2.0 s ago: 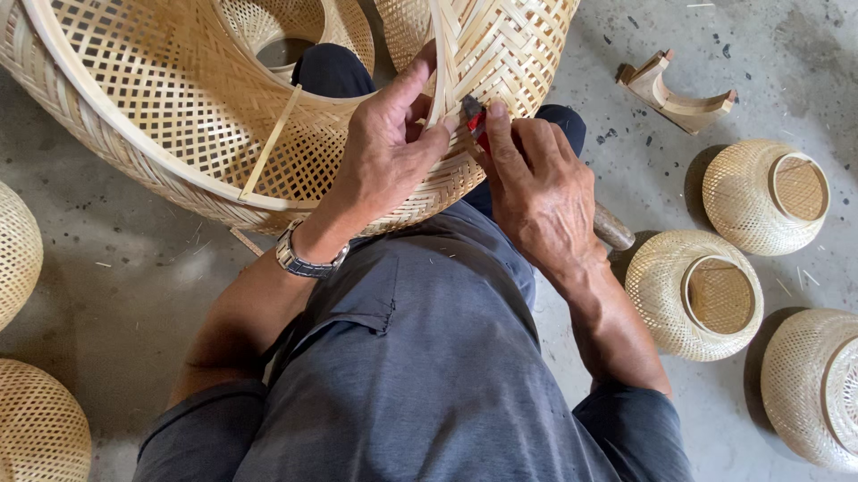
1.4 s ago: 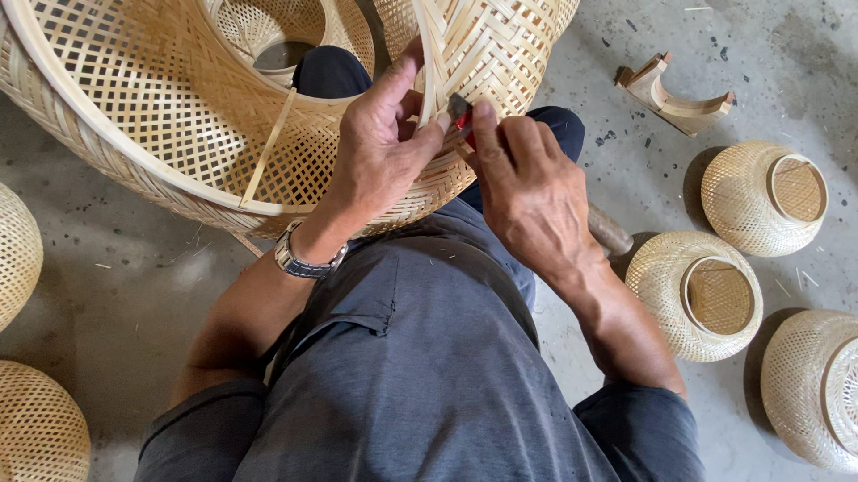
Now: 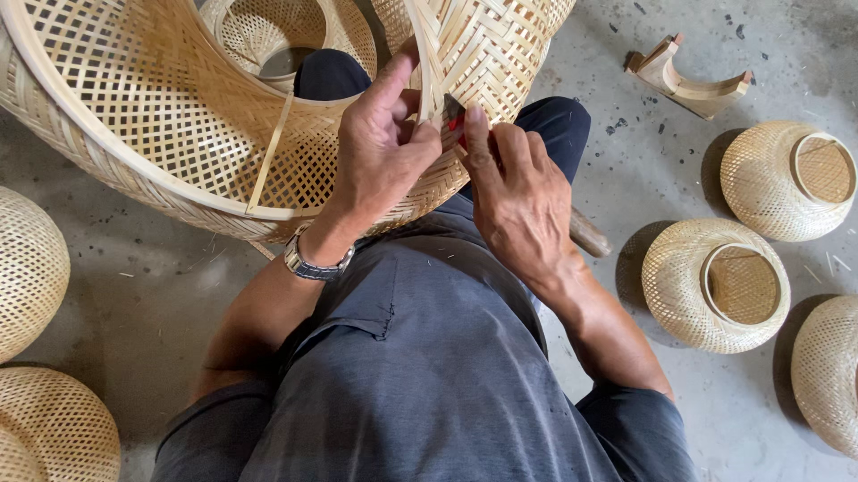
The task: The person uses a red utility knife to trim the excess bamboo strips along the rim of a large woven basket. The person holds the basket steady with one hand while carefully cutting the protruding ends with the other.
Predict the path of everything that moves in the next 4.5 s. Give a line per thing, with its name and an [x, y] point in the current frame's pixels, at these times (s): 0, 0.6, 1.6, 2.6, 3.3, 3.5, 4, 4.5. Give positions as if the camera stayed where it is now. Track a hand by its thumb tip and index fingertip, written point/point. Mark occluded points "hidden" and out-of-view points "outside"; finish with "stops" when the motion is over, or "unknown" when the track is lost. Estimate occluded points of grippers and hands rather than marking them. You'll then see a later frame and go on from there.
red utility knife: [456, 123] [460, 119] [461, 128] [462, 121] [454, 123] [450, 115] [453, 122] [493, 154]
left hand: [436, 117]/[429, 41] [444, 121]/[431, 38] [444, 112]/[434, 37] [436, 115]/[443, 99] [434, 109]/[442, 76] [428, 114]/[440, 70] [434, 117]/[446, 80] [435, 123]/[449, 87]
right hand: [468, 158]/[475, 103] [492, 156]/[480, 101] [467, 158]/[472, 104] [462, 146]/[467, 89] [461, 158]/[462, 99] [472, 148]/[462, 92] [482, 174]/[472, 109] [477, 182]/[499, 115]

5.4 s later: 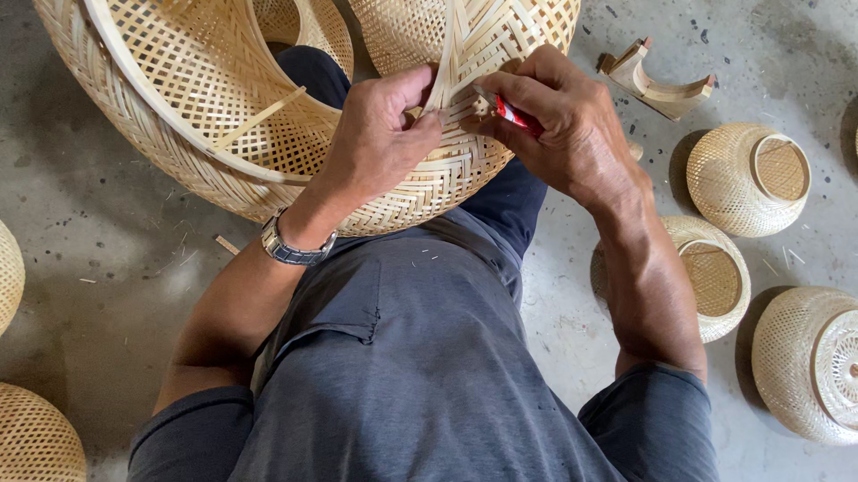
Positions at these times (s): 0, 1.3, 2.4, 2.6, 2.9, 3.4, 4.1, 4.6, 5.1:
large woven bamboo basket: [298, 110] [298, 111] [300, 109] [296, 103] [290, 92] [272, 91] [261, 96] stops
red utility knife: [512, 114] [503, 132] [498, 111] [540, 125] [559, 144] [533, 119] [530, 86] stops
left hand: [439, 111]/[446, 108] [440, 112]/[453, 105] [442, 113]/[462, 99] [430, 98]/[443, 83] [417, 59]/[431, 43] [381, 26]/outside [406, 90]/outside [393, 114]/outside [387, 121]/[352, 29]
right hand: [475, 132]/[483, 83] [470, 142]/[480, 90] [467, 127]/[478, 106] [491, 117]/[512, 113] [512, 134]/[554, 86] [486, 118]/[531, 56] [491, 89]/[514, 23] [490, 84]/[510, 24] [485, 92]/[508, 33]

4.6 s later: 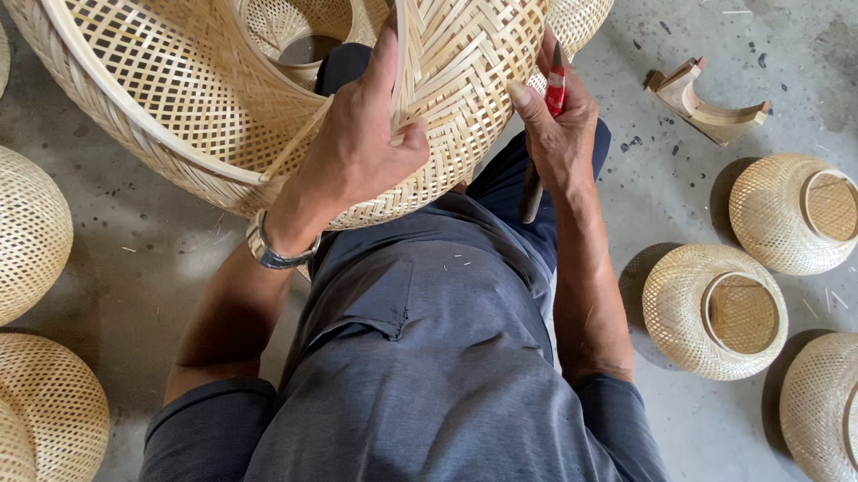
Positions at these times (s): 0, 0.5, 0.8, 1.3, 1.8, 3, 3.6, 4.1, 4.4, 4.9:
large woven bamboo basket: [282, 100] [284, 103] [281, 106] [285, 104] [286, 94] [269, 95] [272, 92] [262, 88] [262, 87] [270, 92]
red utility knife: [554, 96] [556, 103] [555, 107] [554, 106] [553, 111] [502, 159] [505, 139] [546, 148] [532, 149] [505, 126]
left hand: [415, 120]/[392, 4] [408, 127]/[378, 36] [404, 123]/[374, 51] [407, 124]/[383, 60] [414, 127]/[397, 65] [417, 119]/[405, 101] [418, 120]/[408, 103] [402, 103]/[401, 81] [408, 108]/[401, 97] [412, 122]/[401, 90]
right hand: [518, 93]/[545, 31] [512, 101]/[542, 41] [511, 106]/[545, 45] [513, 109]/[542, 48] [512, 109]/[545, 51] [469, 136]/[479, 101] [470, 117]/[476, 108] [508, 132]/[521, 113] [495, 123]/[508, 112] [476, 105]/[493, 95]

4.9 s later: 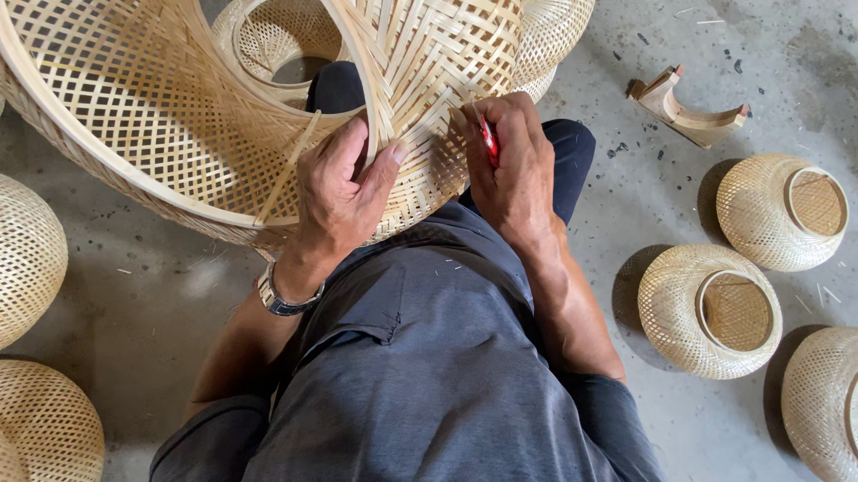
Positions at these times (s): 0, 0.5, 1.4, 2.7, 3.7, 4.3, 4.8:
large woven bamboo basket: [261, 120] [258, 120] [248, 120] [240, 114] [259, 120] [257, 125] [251, 119]
red utility knife: [489, 142] [469, 144] [516, 159] [533, 139] [538, 89] [533, 160] [506, 143]
left hand: [399, 142]/[387, 113] [400, 144]/[391, 112] [383, 133]/[379, 112] [380, 113]/[384, 105] [382, 90]/[400, 76] [398, 126]/[385, 44] [404, 117]/[384, 38]
right hand: [460, 123]/[476, 113] [462, 146]/[471, 110] [480, 143]/[495, 125] [500, 121]/[515, 100] [486, 105]/[529, 27] [541, 125]/[515, 122] [499, 148]/[504, 123]

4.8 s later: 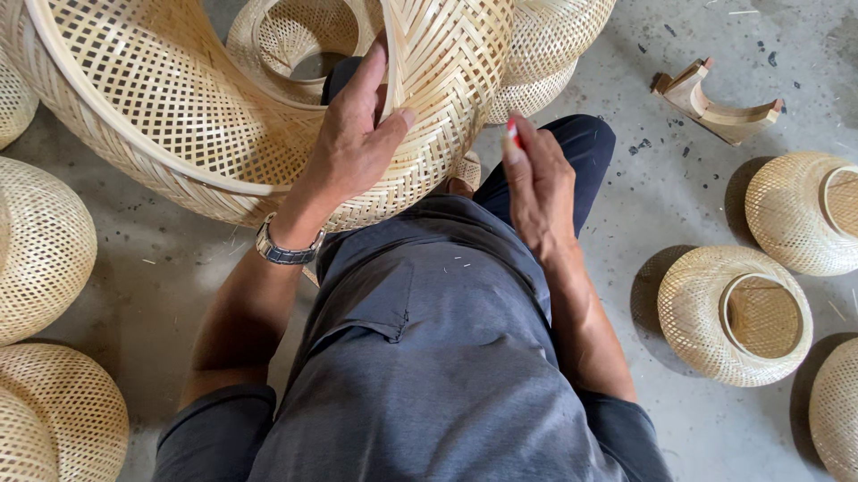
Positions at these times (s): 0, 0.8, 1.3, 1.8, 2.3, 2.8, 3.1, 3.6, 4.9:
red utility knife: [515, 137] [449, 141] [452, 137] [446, 136] [432, 138] [438, 135] [440, 137] [474, 151] [450, 158]
left hand: [411, 110]/[393, 29] [415, 124]/[403, 46] [422, 131]/[412, 51] [422, 123]/[408, 53] [414, 117]/[411, 49] [420, 122]/[414, 53] [422, 122]/[416, 54] [421, 127]/[417, 66] [414, 120]/[414, 53]
right hand: [508, 141]/[513, 116] [443, 165]/[459, 113] [444, 164]/[464, 114] [442, 162]/[452, 111] [438, 162]/[442, 115] [440, 164]/[451, 114] [440, 164]/[448, 113] [450, 157]/[443, 108] [450, 164]/[436, 106]

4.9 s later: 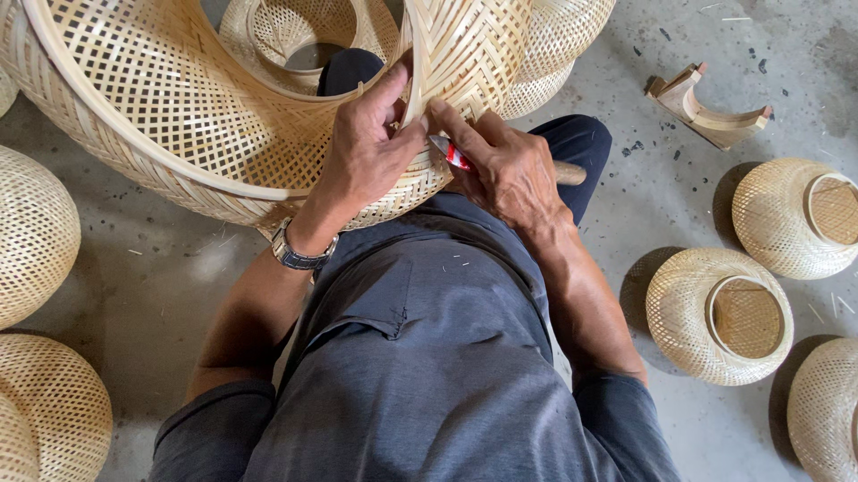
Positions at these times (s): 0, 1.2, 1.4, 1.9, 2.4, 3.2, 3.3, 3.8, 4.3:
red utility knife: [456, 157] [507, 131] [505, 127] [449, 151] [449, 148] [441, 143] stops
left hand: [420, 117]/[423, 49] [401, 130]/[413, 49] [397, 125]/[387, 42] [418, 122]/[410, 70] [426, 128]/[418, 81] [421, 129]/[424, 94] [423, 129]/[424, 104] [411, 132]/[418, 94] [415, 128]/[412, 119]
right hand: [455, 162]/[444, 104] [454, 140]/[509, 60] [493, 127]/[520, 68] [450, 172]/[465, 122] [446, 171]/[464, 127] [435, 167]/[447, 131] [439, 166]/[447, 136] [433, 168]/[445, 134] [438, 159]/[442, 138]

